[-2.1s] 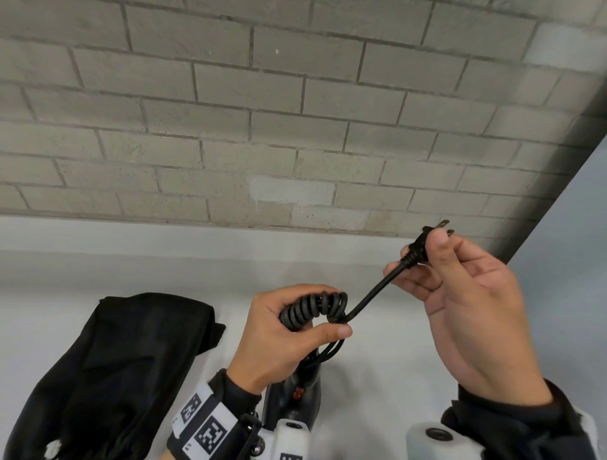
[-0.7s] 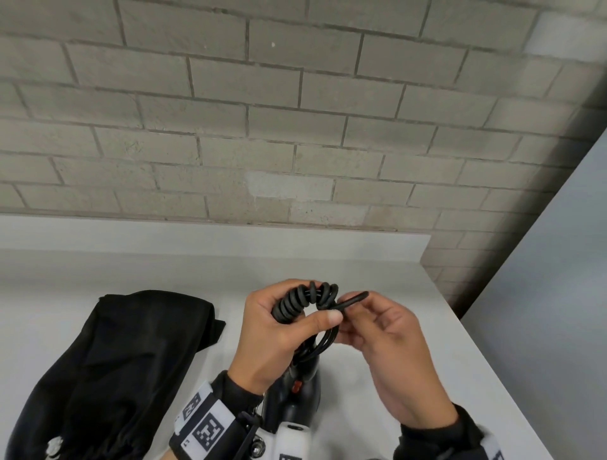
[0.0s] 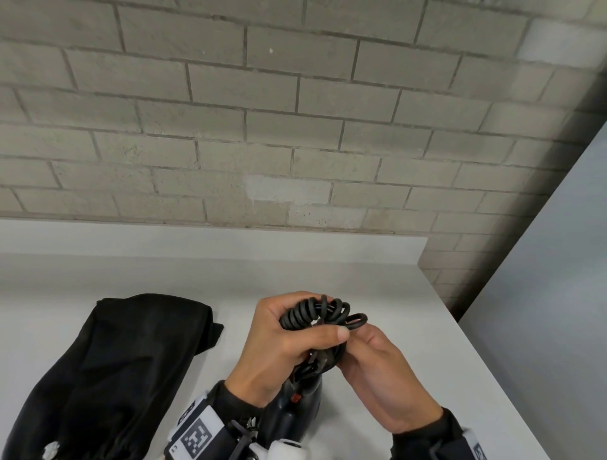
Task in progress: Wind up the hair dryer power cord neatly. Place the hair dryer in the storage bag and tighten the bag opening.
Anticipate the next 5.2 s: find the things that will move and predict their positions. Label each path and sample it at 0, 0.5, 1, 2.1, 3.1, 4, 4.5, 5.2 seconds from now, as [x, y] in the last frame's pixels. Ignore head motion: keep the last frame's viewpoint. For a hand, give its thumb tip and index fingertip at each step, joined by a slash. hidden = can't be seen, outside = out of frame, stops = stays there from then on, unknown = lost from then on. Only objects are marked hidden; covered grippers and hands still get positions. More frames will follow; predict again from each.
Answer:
black hair dryer with power cord: [293, 400] [302, 392] [300, 392] [291, 391] [295, 394] [314, 456] outside [367, 280]
left hand: [347, 338]/[342, 317] [342, 309]/[330, 306] [337, 303]/[329, 297] [339, 311]/[328, 297] [328, 314]/[317, 297] [367, 391]/[345, 361] [375, 411]/[352, 379] [355, 429]/[351, 405]
right hand: [334, 326]/[308, 324] [309, 354]/[344, 307] [309, 345]/[317, 330] [407, 315]/[404, 313] [337, 402]/[339, 428] [341, 372]/[309, 372] [339, 331]/[305, 366] [336, 313]/[329, 309]

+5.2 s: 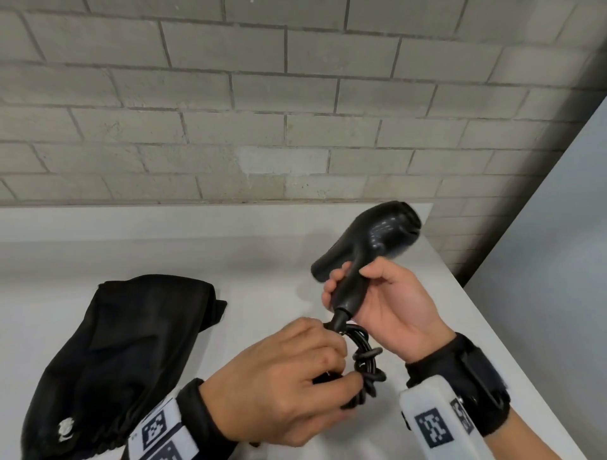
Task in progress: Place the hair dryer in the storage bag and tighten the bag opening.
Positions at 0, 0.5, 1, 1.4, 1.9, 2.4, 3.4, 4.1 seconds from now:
black hair dryer with power cord: [365, 248] [438, 253] [399, 286] [408, 304] [391, 302] [332, 264] [384, 253] [458, 276]
black drawstring storage bag: [125, 360] [125, 360] [125, 360] [108, 370] [133, 366] [218, 393] [295, 329] [300, 328]
left hand: [355, 397]/[351, 374] [264, 387]/[263, 374] outside/[132, 384] [149, 432]/[145, 415] [154, 415]/[141, 414] [258, 362]/[258, 356] [278, 336]/[287, 273] [293, 339]/[293, 269]
right hand: [334, 284]/[327, 280] [397, 267]/[400, 264] [400, 307]/[382, 297] [410, 322]/[386, 313] [369, 350]/[369, 330] [281, 351]/[318, 294] [353, 308]/[370, 298] [453, 349]/[427, 328]

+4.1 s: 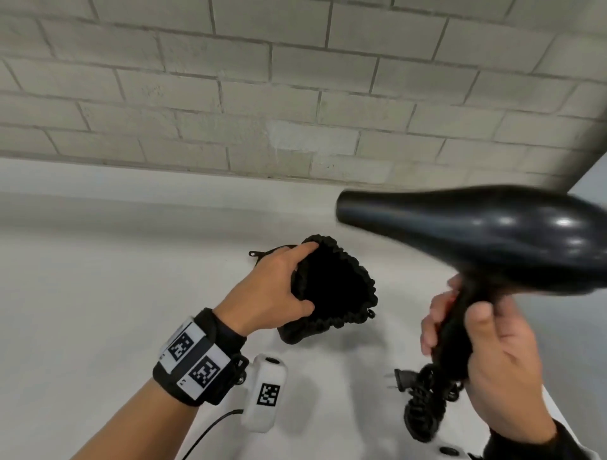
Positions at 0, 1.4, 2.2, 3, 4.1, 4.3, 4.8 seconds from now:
black hair dryer with power cord: [488, 247] [372, 288] [353, 289] [328, 292] [312, 296] [318, 296] [325, 316]
black drawstring storage bag: [324, 289] [313, 340] [313, 347] [297, 355] [326, 349] [317, 355] [264, 302]
left hand: [314, 302]/[319, 238] [347, 316]/[352, 281] [349, 326]/[354, 285] [337, 304]/[335, 256] [341, 328]/[319, 264] [346, 339]/[327, 272] [337, 336]/[343, 277]
right hand: [477, 310]/[449, 297] [329, 321]/[346, 296] [369, 357]/[381, 281] [335, 345]/[326, 328] [379, 327]/[380, 329] [376, 309]/[373, 307] [317, 357]/[320, 290]

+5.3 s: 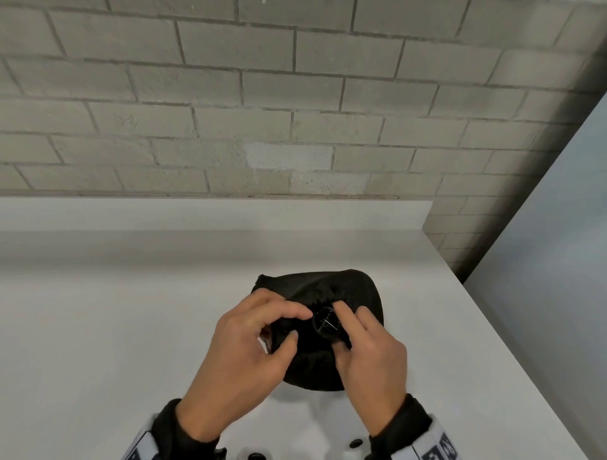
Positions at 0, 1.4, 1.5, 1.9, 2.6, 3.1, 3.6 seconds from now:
black drawstring storage bag: [318, 308] [300, 342] [302, 341] [298, 337] [300, 345] [300, 340] [255, 285]
left hand: [293, 338]/[314, 321] [250, 431]/[247, 430] [240, 424]/[240, 423] [175, 428]/[189, 423] [232, 429]/[242, 437] [282, 314]/[247, 301] [243, 268]/[216, 260]
right hand: [334, 352]/[328, 309] [351, 435]/[361, 418] [361, 429]/[367, 422] [422, 439]/[423, 445] [371, 366]/[367, 365] [339, 301]/[343, 297] [285, 247]/[295, 241]

